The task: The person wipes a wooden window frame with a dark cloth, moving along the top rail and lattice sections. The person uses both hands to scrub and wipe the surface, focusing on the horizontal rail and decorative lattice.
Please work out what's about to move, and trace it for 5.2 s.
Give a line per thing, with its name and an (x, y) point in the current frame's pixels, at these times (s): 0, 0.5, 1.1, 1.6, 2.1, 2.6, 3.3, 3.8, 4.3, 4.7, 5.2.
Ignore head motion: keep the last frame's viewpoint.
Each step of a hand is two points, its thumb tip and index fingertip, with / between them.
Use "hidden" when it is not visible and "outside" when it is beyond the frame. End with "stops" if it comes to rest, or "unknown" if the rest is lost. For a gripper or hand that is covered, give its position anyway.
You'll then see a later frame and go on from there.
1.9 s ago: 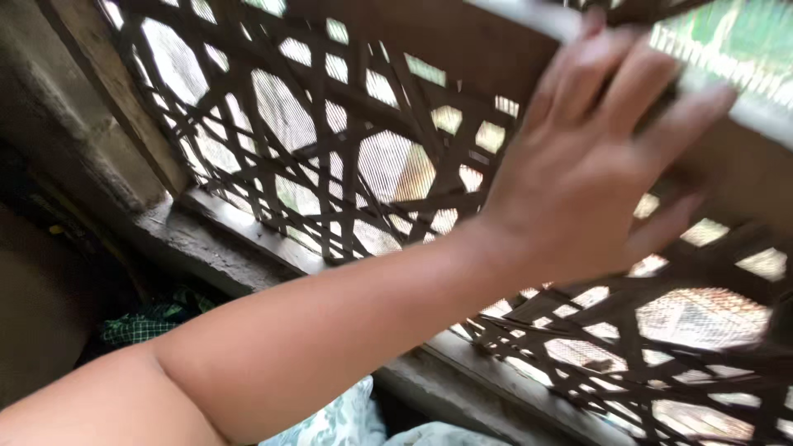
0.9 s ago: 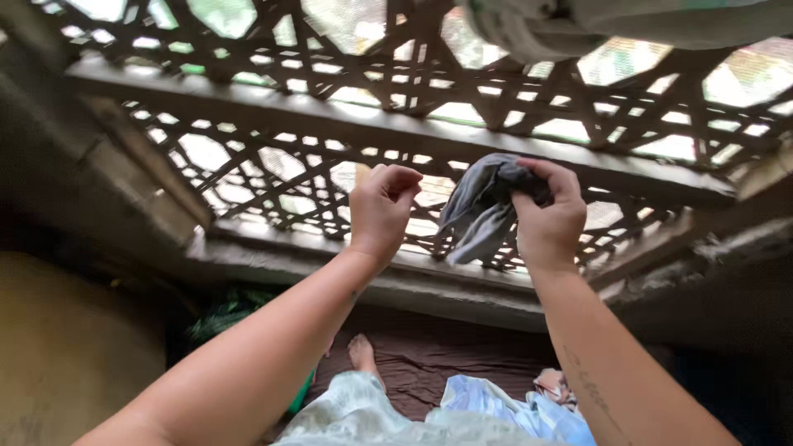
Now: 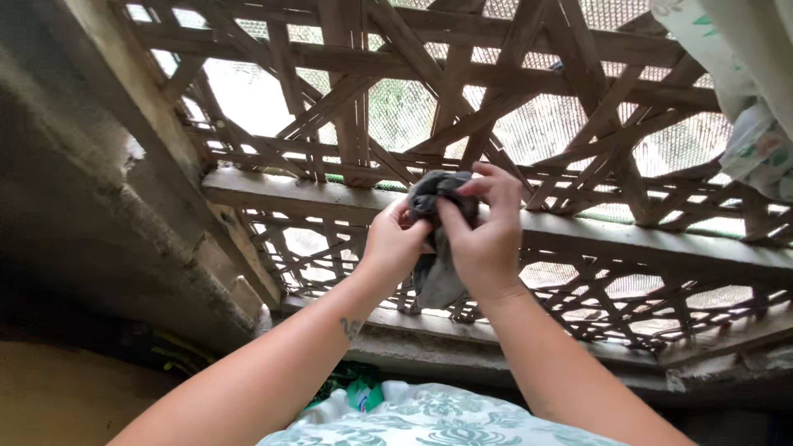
dark gray cloth: (440, 223) (465, 230) (475, 220) (507, 209) (480, 224) (463, 208) (463, 205) (456, 209) (412, 223) (377, 207) (295, 176)
left hand: (432, 221)/(436, 205) (392, 219)/(395, 210) (365, 216)/(375, 214) (399, 250)/(395, 194) (397, 250)/(392, 192) (394, 248)/(396, 194) (464, 218)/(450, 174) (487, 246)/(496, 197) (394, 221)/(411, 197) (401, 214)/(396, 197) (301, 178)/(303, 163)
right hand: (443, 205)/(468, 190) (482, 231)/(470, 202) (481, 226)/(466, 203) (513, 227)/(500, 207) (496, 232)/(479, 210) (474, 220)/(458, 204) (460, 208)/(452, 191) (532, 211)/(527, 201) (527, 223)/(522, 220) (523, 223)/(519, 221) (521, 223)/(516, 223)

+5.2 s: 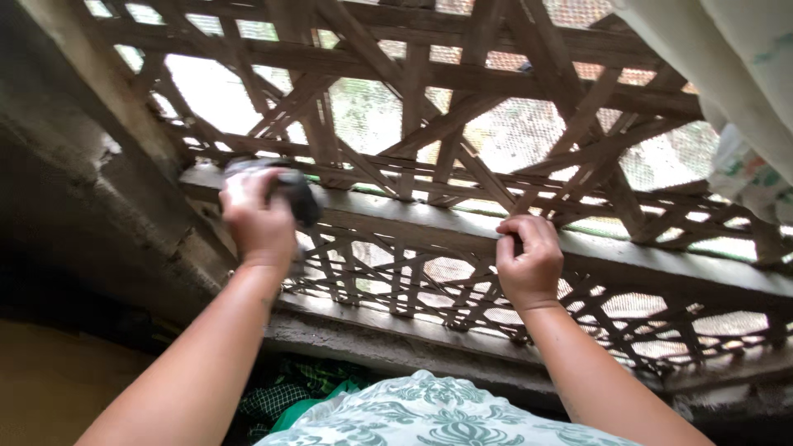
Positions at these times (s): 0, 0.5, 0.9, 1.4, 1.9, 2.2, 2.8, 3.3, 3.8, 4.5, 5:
dark gray cloth: (283, 192) (266, 198) (232, 182) (202, 170) (488, 187) (517, 205) (500, 222) (542, 232) (574, 243) (615, 256) (701, 277)
left hand: (289, 194)/(291, 179) (267, 203)/(269, 191) (234, 189)/(235, 179) (204, 177)/(207, 160) (471, 203)/(489, 173) (508, 228)/(528, 185) (456, 231)/(470, 200) (470, 248)/(473, 221) (489, 292)/(509, 229) (487, 293)/(504, 226) (559, 291)/(558, 237)
right hand: (508, 232)/(503, 232) (509, 231)/(503, 231) (510, 230)/(504, 233) (511, 230)/(504, 231) (477, 261)/(474, 257) (543, 239)/(525, 231) (485, 242)/(517, 213) (565, 255)/(555, 221) (554, 258)/(568, 235) (559, 236)/(581, 232) (677, 276)/(697, 261)

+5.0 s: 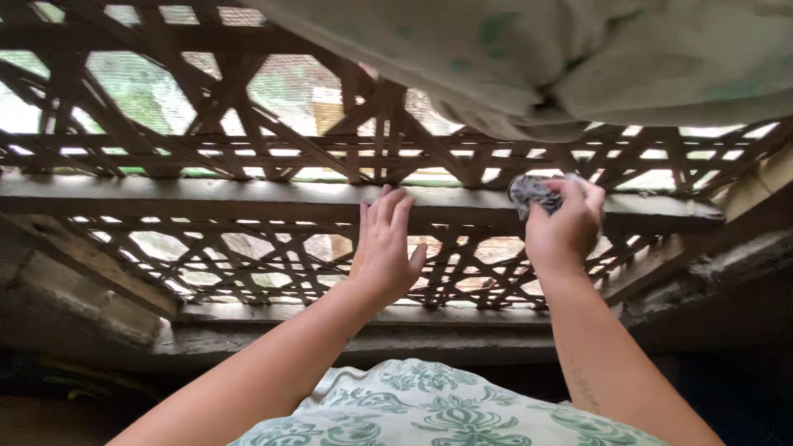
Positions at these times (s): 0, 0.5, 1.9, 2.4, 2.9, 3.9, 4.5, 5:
dark gray cloth: (540, 196) (597, 191) (576, 185) (556, 190) (518, 186) (507, 183) (490, 186) (490, 188)
knotted leaf-print curtain: (558, 62) (558, 62) (558, 62) (575, 16) (545, 33) (525, 49) stops
left hand: (421, 244)/(405, 194) (438, 238)/(418, 188) (461, 245)/(438, 186) (554, 59)/(563, 60) (529, 115)/(511, 96) (423, 256)/(402, 183) (421, 259)/(408, 185) (413, 260)/(408, 185)
right hand: (523, 200)/(533, 182) (580, 195)/(571, 178) (547, 181)/(549, 165) (513, 197)/(512, 182) (503, 195)/(514, 165) (481, 200)/(474, 172) (465, 212)/(467, 179) (475, 202)/(463, 171)

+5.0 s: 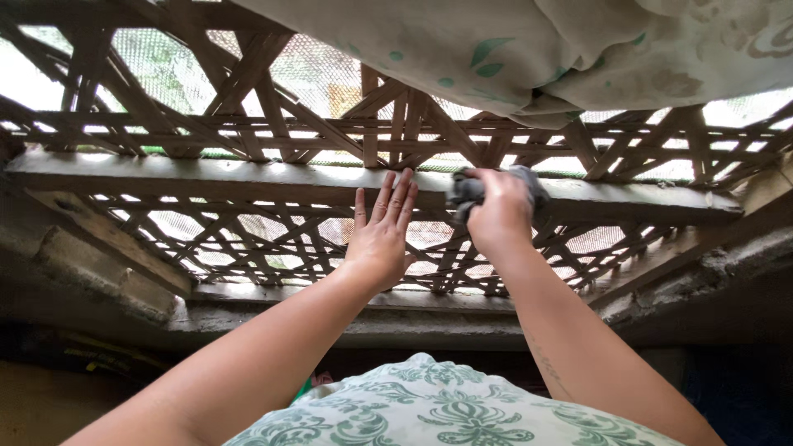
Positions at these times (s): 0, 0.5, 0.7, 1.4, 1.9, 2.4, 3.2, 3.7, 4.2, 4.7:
dark gray cloth: (493, 192) (486, 184) (486, 179) (496, 184) (496, 184) (495, 181) (496, 181) (492, 183) (475, 185) (469, 189)
left hand: (409, 257)/(410, 181) (408, 253)/(425, 189) (405, 246)/(425, 191) (417, 251)/(426, 186) (415, 251)/(427, 187) (413, 251)/(427, 190) (413, 251)/(429, 191) (410, 248)/(432, 188) (412, 242)/(425, 178) (422, 238)/(414, 172)
right hand: (477, 205)/(468, 171) (428, 190)/(431, 171) (416, 194)/(425, 182) (422, 201)/(432, 187) (424, 203)/(432, 188) (420, 204)/(433, 192) (425, 200)/(435, 190) (428, 195)/(436, 190) (444, 197)/(453, 182) (467, 182)/(480, 175)

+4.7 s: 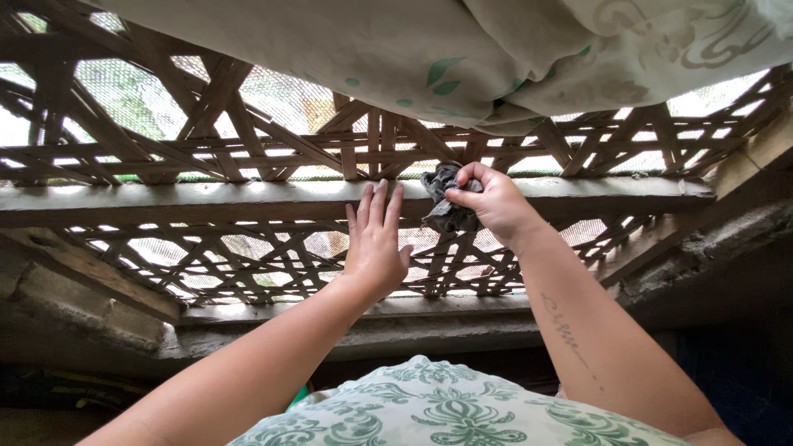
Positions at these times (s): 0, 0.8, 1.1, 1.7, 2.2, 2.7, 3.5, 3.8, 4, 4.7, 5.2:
dark gray cloth: (451, 198) (456, 197) (470, 196) (406, 196) (372, 206) (350, 216) (268, 196) (270, 203) (250, 206) (168, 198) (164, 215)
left hand: (409, 248)/(396, 184) (452, 218)/(437, 163) (478, 222)/(459, 151) (390, 204)/(400, 169) (351, 217)/(359, 194) (326, 216)/(335, 191) (304, 196)/(290, 173) (277, 225)/(279, 191) (242, 217)/(237, 187) (204, 207)/(187, 187) (156, 217)/(145, 191)
right hand: (449, 191)/(461, 184) (469, 166)/(462, 173) (486, 162)/(475, 172) (461, 188)/(463, 182) (423, 222)/(433, 188) (414, 219)/(430, 194) (410, 213)/(430, 193) (408, 214)/(429, 193) (400, 216)/(419, 191) (324, 252)/(340, 200) (328, 248)/(338, 200)

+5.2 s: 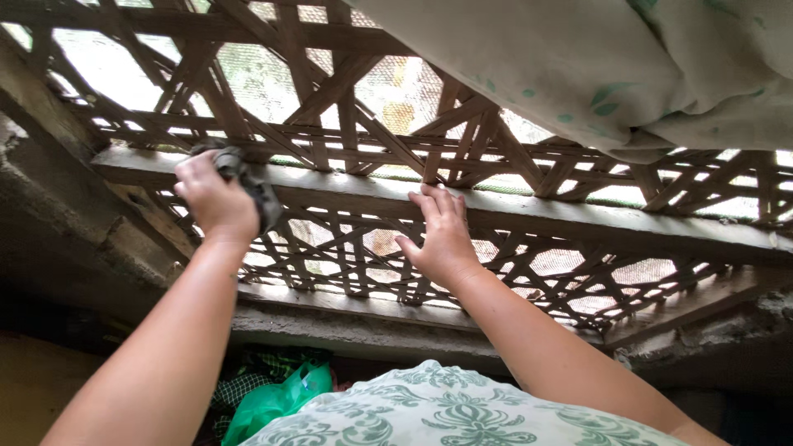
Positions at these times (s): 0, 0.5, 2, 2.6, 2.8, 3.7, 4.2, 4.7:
dark gray cloth: (242, 183) (90, 151) (364, 153) (394, 152) (354, 104) (471, 189) (464, 212) (597, 210)
left hand: (234, 184)/(229, 158) (116, 166)/(111, 148) (372, 157)/(356, 131) (412, 169)/(409, 141) (388, 129)/(378, 97) (483, 218)/(496, 174) (412, 194)/(415, 164) (442, 241)/(451, 192)
right hand: (397, 239)/(414, 194) (399, 237)/(414, 197) (405, 242)/(418, 191) (456, 208)/(456, 179) (470, 229)/(486, 190) (521, 209)/(527, 181) (428, 222)/(424, 183) (571, 202)/(570, 177)

